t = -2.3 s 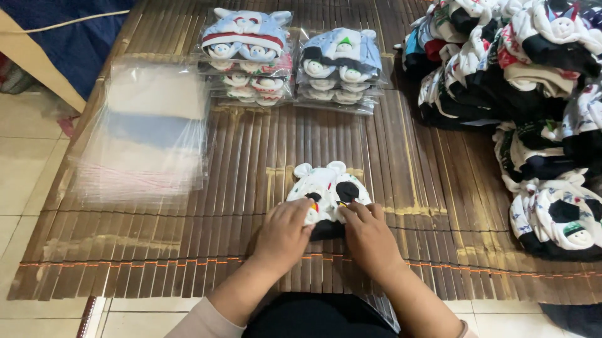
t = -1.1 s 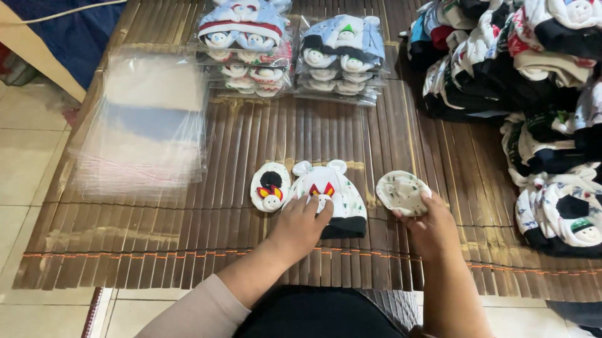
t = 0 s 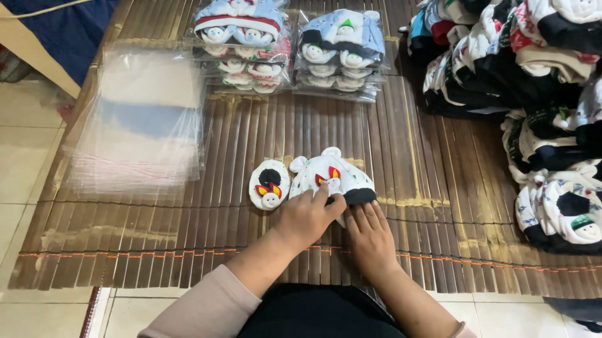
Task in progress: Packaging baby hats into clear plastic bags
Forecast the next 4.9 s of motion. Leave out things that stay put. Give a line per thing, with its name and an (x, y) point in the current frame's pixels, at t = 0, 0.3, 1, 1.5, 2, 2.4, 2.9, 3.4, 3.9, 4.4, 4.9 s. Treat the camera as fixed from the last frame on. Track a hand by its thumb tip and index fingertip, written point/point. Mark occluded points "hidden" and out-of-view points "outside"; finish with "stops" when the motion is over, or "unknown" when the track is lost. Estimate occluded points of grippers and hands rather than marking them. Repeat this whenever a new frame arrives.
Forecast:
white baby bootie with bunny face: (269, 185) (269, 185) (269, 185) (275, 175) (378, 174) (342, 216) (327, 210) (317, 213) (308, 215) (312, 220) (312, 220)
left hand: (330, 200)/(333, 194) (338, 209)/(339, 203) (313, 220)/(315, 200) (323, 217)/(315, 208) (324, 202)/(322, 202) (321, 214)/(321, 206) (316, 195)/(318, 188) (302, 204)/(309, 202) (299, 210)/(312, 198) (302, 217)/(321, 203) (296, 210)/(300, 209)
right hand: (349, 227)/(349, 208) (354, 226)/(358, 214) (309, 225)/(309, 197) (272, 197)/(264, 183) (387, 189)/(388, 172) (350, 243)/(345, 218) (322, 235)/(317, 212) (315, 230)/(314, 211) (305, 240)/(310, 225) (364, 227)/(354, 209) (359, 216)/(351, 209)

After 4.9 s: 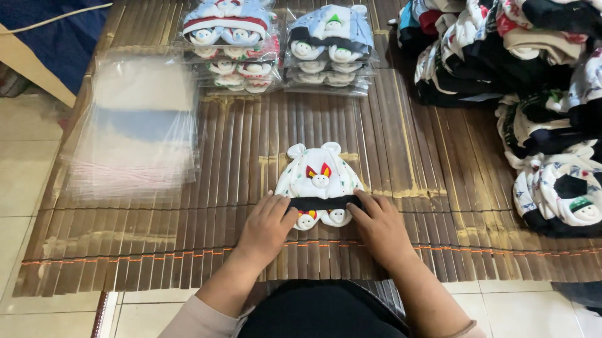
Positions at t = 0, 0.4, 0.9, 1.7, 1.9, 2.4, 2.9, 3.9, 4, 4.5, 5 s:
left hand: (292, 210)/(296, 208) (289, 208)/(287, 202) (290, 219)/(290, 207) (310, 222)/(311, 213) (309, 221)/(310, 210) (308, 225)/(311, 215) (308, 222)/(312, 201) (305, 226)/(308, 208) (305, 226)/(308, 207) (298, 212)/(297, 180) (294, 201)/(271, 183)
right hand: (356, 213)/(347, 206) (347, 222)/(334, 208) (303, 239)/(296, 215) (336, 228)/(332, 220) (335, 219)/(327, 210) (335, 229)/(335, 211) (329, 204)/(329, 189) (297, 146)/(301, 139) (296, 147)/(301, 139) (318, 204)/(312, 174) (343, 187)/(359, 184)

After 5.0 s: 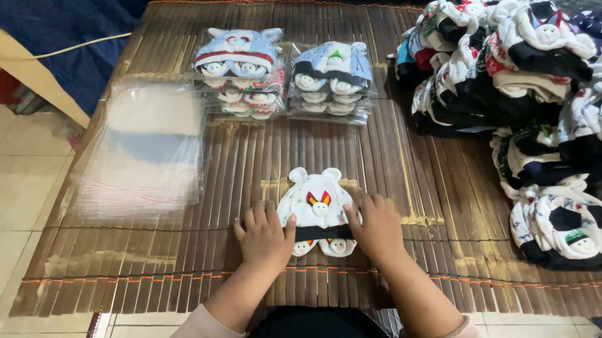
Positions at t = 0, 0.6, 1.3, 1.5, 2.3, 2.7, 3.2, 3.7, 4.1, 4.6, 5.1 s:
white baby hat with ears and black brim: (318, 206) (318, 204) (314, 195) (317, 194) (365, 205) (386, 207) (399, 202) (407, 204) (390, 201) (384, 203) (383, 208)
clear plastic bag: hidden hidden hidden hidden (145, 147) (144, 151) (309, 199) (314, 207) (301, 207) (300, 197) (301, 194)
left hand: (294, 222)/(273, 205) (298, 214)/(279, 201) (311, 219)/(303, 201) (311, 219)/(306, 203) (157, 209)/(156, 195) (165, 208)/(162, 195) (305, 238)/(307, 219) (298, 253)/(310, 235) (307, 267)/(308, 254) (307, 258)/(309, 243) (305, 249)/(306, 239)
right hand: (343, 210)/(359, 208) (332, 214)/(356, 208) (313, 232)/(317, 207) (326, 226)/(324, 205) (383, 223)/(384, 204) (405, 224)/(408, 208) (421, 225)/(424, 209) (428, 227)/(432, 211) (410, 225)/(418, 205) (404, 229)/(399, 208) (392, 241)/(393, 218)

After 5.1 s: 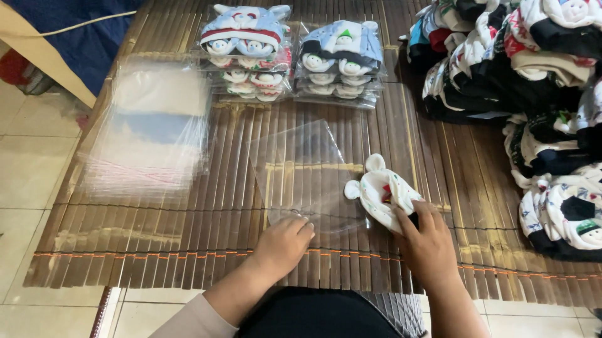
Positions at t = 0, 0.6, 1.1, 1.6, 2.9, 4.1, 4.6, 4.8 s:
white baby hat with ears and black brim: (388, 196) (397, 208) (358, 252) (370, 236) (347, 204) (344, 192) (333, 182) (331, 175)
clear plastic bag: (307, 180) (299, 170) (307, 172) (307, 171) (327, 172) (328, 177) stops
left hand: (309, 235)/(310, 225) (303, 220)/(307, 208) (320, 229)/(317, 205) (312, 226)/(328, 196) (349, 232)/(356, 216) (355, 238)/(361, 220) stops
right hand: (397, 230)/(399, 206) (422, 240)/(422, 215) (394, 268)/(379, 249) (392, 252)/(386, 231) (362, 243)/(380, 229) (357, 244)/(365, 227) (351, 232)/(354, 215) (341, 235)/(341, 221)

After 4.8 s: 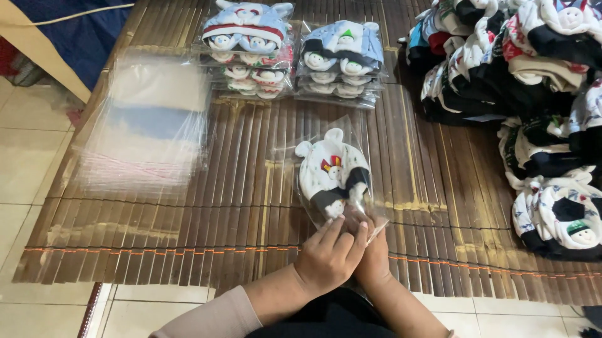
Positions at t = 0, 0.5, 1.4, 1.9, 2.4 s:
clear plastic bag: (331, 178) (336, 182) (336, 188) (337, 187) (334, 192)
left hand: (359, 239)/(365, 222) (344, 234)/(352, 216) (354, 245)/(364, 227) (355, 252)/(364, 229) (319, 249)/(327, 223)
right hand: (342, 232)/(343, 219) (346, 250)/(348, 227) (335, 216)/(326, 193) (328, 222)/(326, 197) (396, 256)/(385, 254)

